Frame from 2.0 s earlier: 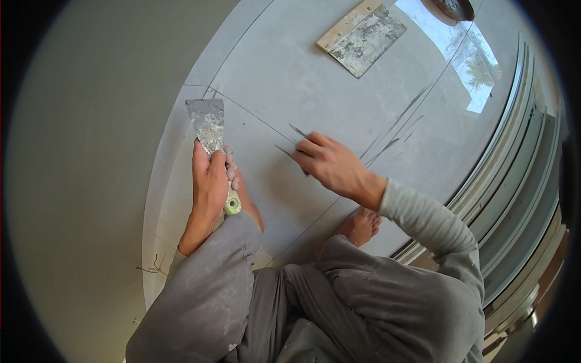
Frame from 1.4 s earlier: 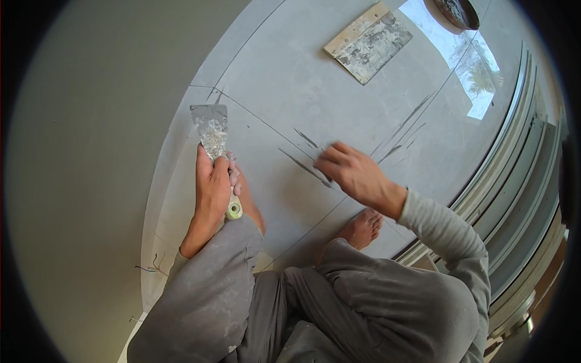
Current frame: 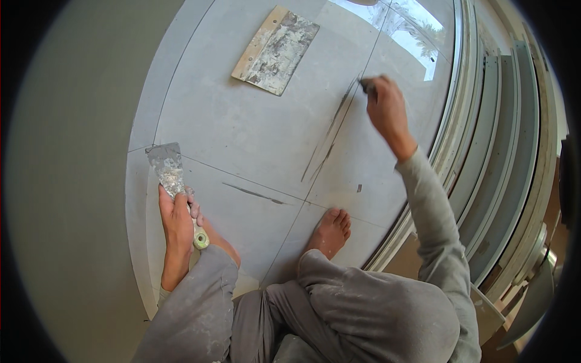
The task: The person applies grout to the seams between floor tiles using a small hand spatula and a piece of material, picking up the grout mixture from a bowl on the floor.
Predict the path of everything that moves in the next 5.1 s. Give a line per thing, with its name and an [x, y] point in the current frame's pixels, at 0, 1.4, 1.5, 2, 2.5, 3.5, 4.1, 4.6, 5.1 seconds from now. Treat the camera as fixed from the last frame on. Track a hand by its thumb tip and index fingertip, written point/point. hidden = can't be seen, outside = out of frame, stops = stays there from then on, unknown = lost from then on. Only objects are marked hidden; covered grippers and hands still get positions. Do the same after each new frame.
metal putty knife with yellow-green handle: [170, 174] [133, 193] [131, 193] [106, 157] outside outside hidden hidden outside
small gray grout spreader: [367, 85] [247, 215] [220, 204] [248, 223] [437, 72] [421, 20] outside outside outside
round metal bowl of grout: outside outside outside outside outside [363, 35] [347, 32] stops
left hand: [182, 192]/[179, 177] [146, 213]/[141, 194] [141, 211]/[138, 197] [108, 172]/[112, 172] outside outside unknown
right hand: [370, 96]/[361, 87] [257, 217]/[245, 210] [227, 210]/[213, 201] [252, 229]/[255, 225] [437, 77]/[433, 65] [427, 23]/[416, 18] outside outside outside

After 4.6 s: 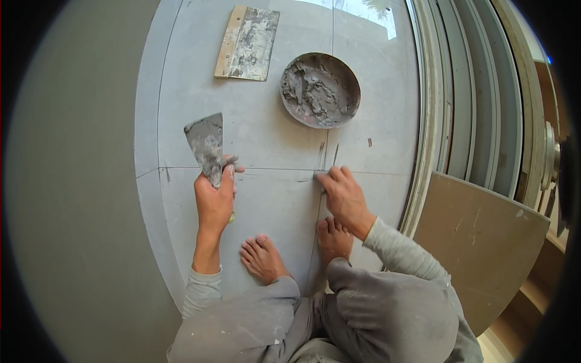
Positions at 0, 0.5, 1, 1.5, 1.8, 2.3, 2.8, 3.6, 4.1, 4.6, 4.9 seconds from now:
metal putty knife with yellow-green handle: [210, 154] [239, 170] [230, 201] [170, 266] [154, 266] [151, 279] [156, 284] [151, 290] [157, 285] [157, 294] [161, 298]
small gray grout spreader: [320, 178] [341, 172] [351, 192] [225, 236] [137, 208] [149, 234] [168, 236] [112, 225] [122, 221] [120, 242] [155, 254]
left hand: [229, 164]/[232, 157] [260, 181]/[260, 174] [251, 209]/[251, 201] [183, 274]/[185, 266] [165, 274]/[167, 267] [162, 285]/[163, 279] [165, 290]/[167, 284] [161, 297]/[161, 291] [167, 294]/[168, 287] [166, 301]/[167, 295] [170, 305]/[172, 298]
right hand: [334, 188]/[321, 175] [352, 177]/[342, 167] [362, 194]/[352, 183] [233, 235]/[217, 229] [146, 216]/[142, 212] [152, 231]/[147, 228] [164, 233]/[171, 232] [120, 229]/[121, 227] [130, 223]/[133, 222] [126, 241]/[127, 241] [161, 257]/[164, 255]

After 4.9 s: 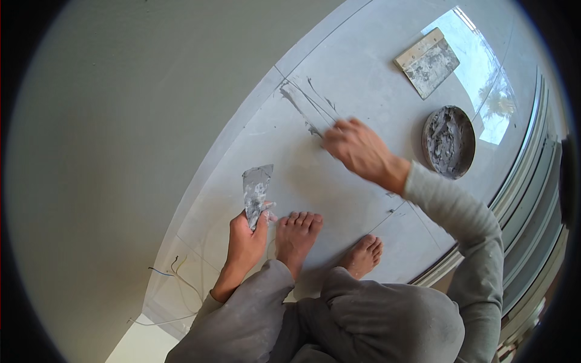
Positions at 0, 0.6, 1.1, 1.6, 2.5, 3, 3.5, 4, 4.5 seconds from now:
metal putty knife with yellow-green handle: [255, 195] [276, 208] [291, 207] [320, 210] [311, 203] [345, 198] [372, 209] [294, 232] [235, 207]
small gray grout spreader: [327, 141] [343, 126] [339, 117] [396, 171] [413, 178] [434, 191] [449, 217] [413, 193] [289, 102]
left hand: [266, 213]/[270, 205] [286, 228]/[289, 219] [299, 229]/[301, 220] [328, 230]/[330, 222] [325, 222]/[326, 214] [357, 218]/[357, 209] [379, 229]/[379, 221] [308, 255]/[310, 243] [248, 226]/[253, 218]
right hand: [336, 150]/[340, 151] [355, 135]/[356, 138] [343, 126]/[346, 130] [405, 181]/[403, 178] [416, 181]/[417, 183] [437, 202]/[440, 201] [449, 232]/[449, 230] [421, 200]/[413, 189] [301, 103]/[293, 100]

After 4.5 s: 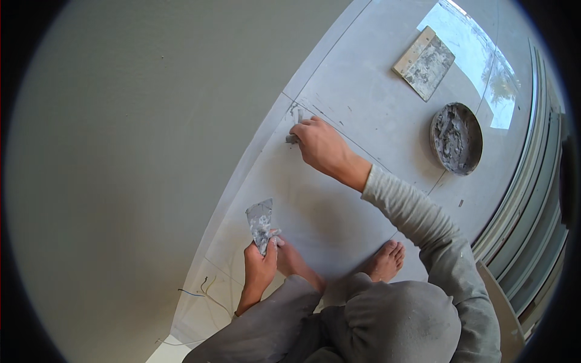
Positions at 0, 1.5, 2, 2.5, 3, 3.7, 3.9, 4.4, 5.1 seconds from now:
metal putty knife with yellow-green handle: [261, 225] [260, 202] [258, 202] [264, 203] [264, 202] [261, 206] [257, 206] [231, 221] [207, 259]
small gray grout spreader: [294, 135] [303, 89] [303, 85] [301, 98] [309, 91] [308, 90] [295, 97] [287, 112] [240, 149]
left hand: [274, 240]/[277, 233] [274, 214]/[280, 209] [273, 215]/[278, 211] [278, 214]/[283, 210] [279, 214]/[283, 209] [276, 218]/[279, 213] [271, 219]/[276, 214] [242, 233]/[245, 227] [216, 272]/[219, 265]
right hand: [304, 135]/[298, 133] [302, 91]/[303, 86] [300, 86]/[303, 80] [299, 98]/[301, 86] [305, 93]/[307, 81] [304, 91]/[309, 85] [290, 103]/[293, 95] [303, 110]/[294, 107] [242, 154]/[242, 144]

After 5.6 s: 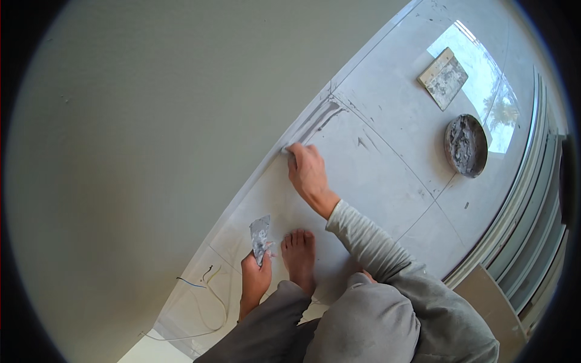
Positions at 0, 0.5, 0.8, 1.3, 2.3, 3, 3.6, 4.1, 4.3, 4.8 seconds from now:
metal putty knife with yellow-green handle: [260, 240] [291, 210] [303, 190] [271, 218] [286, 232] [252, 243] [245, 256] [256, 262] [257, 259] [269, 257]
small gray grout spreader: [290, 153] [349, 72] [328, 113] [338, 103] [340, 122] [308, 133] [287, 157] [344, 118] [302, 157] [353, 122]
left hand: [268, 253]/[270, 246] [300, 222]/[302, 216] [311, 203]/[313, 198] [282, 232]/[283, 225] [294, 246]/[296, 239] [261, 256]/[264, 249] [255, 270]/[258, 263] [266, 274]/[269, 267] [268, 271]/[270, 263] [280, 271]/[282, 262]
right hand: [297, 156]/[296, 146] [357, 81]/[352, 69] [337, 115]/[332, 107] [342, 116]/[337, 104] [346, 129]/[344, 121] [315, 142]/[309, 136] [293, 163]/[290, 151] [343, 125]/[349, 117] [303, 166]/[310, 155] [353, 128]/[365, 120]

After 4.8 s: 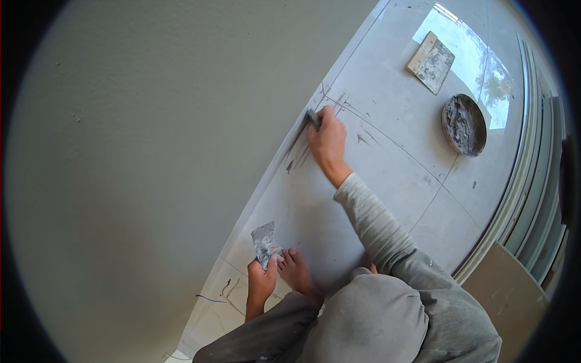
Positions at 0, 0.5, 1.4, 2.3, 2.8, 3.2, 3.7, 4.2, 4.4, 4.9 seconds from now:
metal putty knife with yellow-green handle: [263, 245] [252, 249] [239, 260] [229, 304] [263, 277] [268, 266] [274, 261] [273, 259] [270, 253] [274, 250]
small gray grout spreader: [314, 119] [323, 108] [307, 123] [210, 228] [271, 162] [304, 125] [267, 174] [294, 126] [264, 170] [311, 97]
left hand: [274, 257]/[275, 250] [263, 259]/[265, 252] [248, 272]/[250, 268] [230, 317]/[233, 312] [264, 285]/[272, 282] [269, 275]/[276, 271] [275, 270]/[282, 266] [275, 267]/[282, 263] [272, 263]/[280, 260] [278, 258]/[285, 256]
right hand: [316, 124]/[323, 116] [318, 112]/[327, 108] [308, 127]/[307, 121] [216, 231]/[213, 228] [280, 164]/[277, 161] [309, 129]/[304, 121] [274, 181]/[269, 177] [305, 131]/[301, 125] [270, 176]/[268, 171] [320, 104]/[317, 99]

